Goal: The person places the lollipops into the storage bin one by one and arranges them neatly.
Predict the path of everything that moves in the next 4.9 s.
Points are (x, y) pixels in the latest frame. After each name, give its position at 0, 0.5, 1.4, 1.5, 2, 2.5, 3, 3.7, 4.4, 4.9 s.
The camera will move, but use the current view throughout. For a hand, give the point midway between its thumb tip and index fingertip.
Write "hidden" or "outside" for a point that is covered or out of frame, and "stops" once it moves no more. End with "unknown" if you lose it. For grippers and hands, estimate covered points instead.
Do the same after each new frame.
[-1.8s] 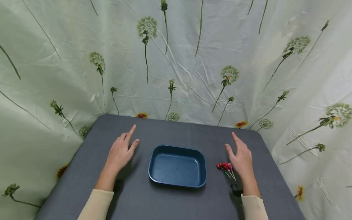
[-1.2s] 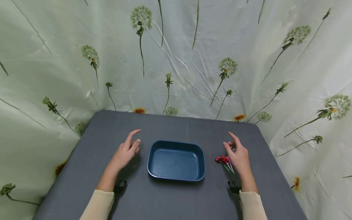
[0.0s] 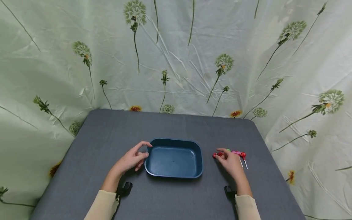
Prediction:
dark red lollipop with green stick: (215, 156) (215, 156) (214, 160) (215, 159) (216, 158) (216, 154) (210, 149) (192, 147) (180, 149) (170, 151)
right hand: (215, 154) (215, 156) (214, 158) (215, 157) (215, 156) (216, 152) (210, 148) (191, 145) (179, 146) (168, 149)

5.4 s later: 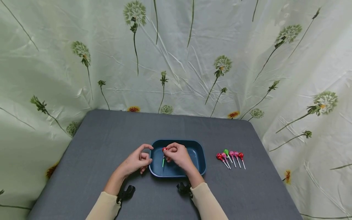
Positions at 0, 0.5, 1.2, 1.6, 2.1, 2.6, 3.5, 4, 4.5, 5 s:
dark red lollipop with green stick: (164, 153) (162, 155) (157, 160) stops
right hand: (163, 151) (160, 153) (156, 158) (156, 159) (156, 160) (160, 155) (184, 143) (202, 139) (215, 138) (222, 141)

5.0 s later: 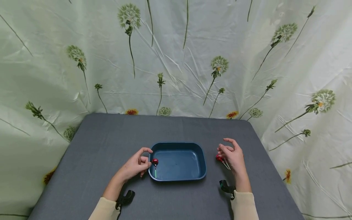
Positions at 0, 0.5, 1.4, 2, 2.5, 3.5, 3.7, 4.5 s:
red lollipop with white stick: (221, 159) (221, 159) (221, 159) (218, 158) (217, 160) (210, 151) (207, 151) (193, 150)
right hand: (220, 142) (222, 150) (219, 156) (218, 158) (216, 158) (209, 149) (205, 148) (191, 147)

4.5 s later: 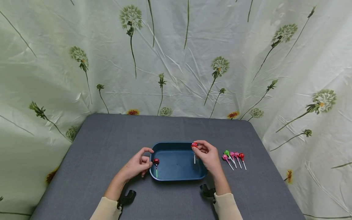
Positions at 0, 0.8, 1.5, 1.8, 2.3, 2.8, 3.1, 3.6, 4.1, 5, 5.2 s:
red lollipop with white stick: (194, 149) (176, 152) (169, 156) (167, 157) (164, 161) (163, 163) stops
right hand: (192, 146) (173, 150) (165, 154) (163, 155) (161, 160) (159, 162) (158, 163) (157, 164) (159, 163) (185, 148) (189, 147)

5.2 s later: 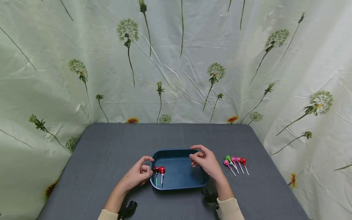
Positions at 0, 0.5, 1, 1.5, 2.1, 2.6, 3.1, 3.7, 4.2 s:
right hand: (189, 153) (205, 150) (216, 151) (222, 152) (229, 156) (228, 160) (226, 162) (221, 166) (221, 167)

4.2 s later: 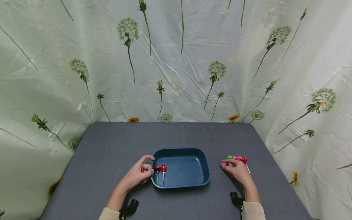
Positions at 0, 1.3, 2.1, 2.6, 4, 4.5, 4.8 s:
pink lollipop with white stick: (223, 166) (216, 162) (211, 155) (203, 153) (177, 158) (171, 164) (169, 166)
right hand: (222, 166) (214, 159) (209, 152) (202, 150) (175, 155) (167, 161) (165, 163)

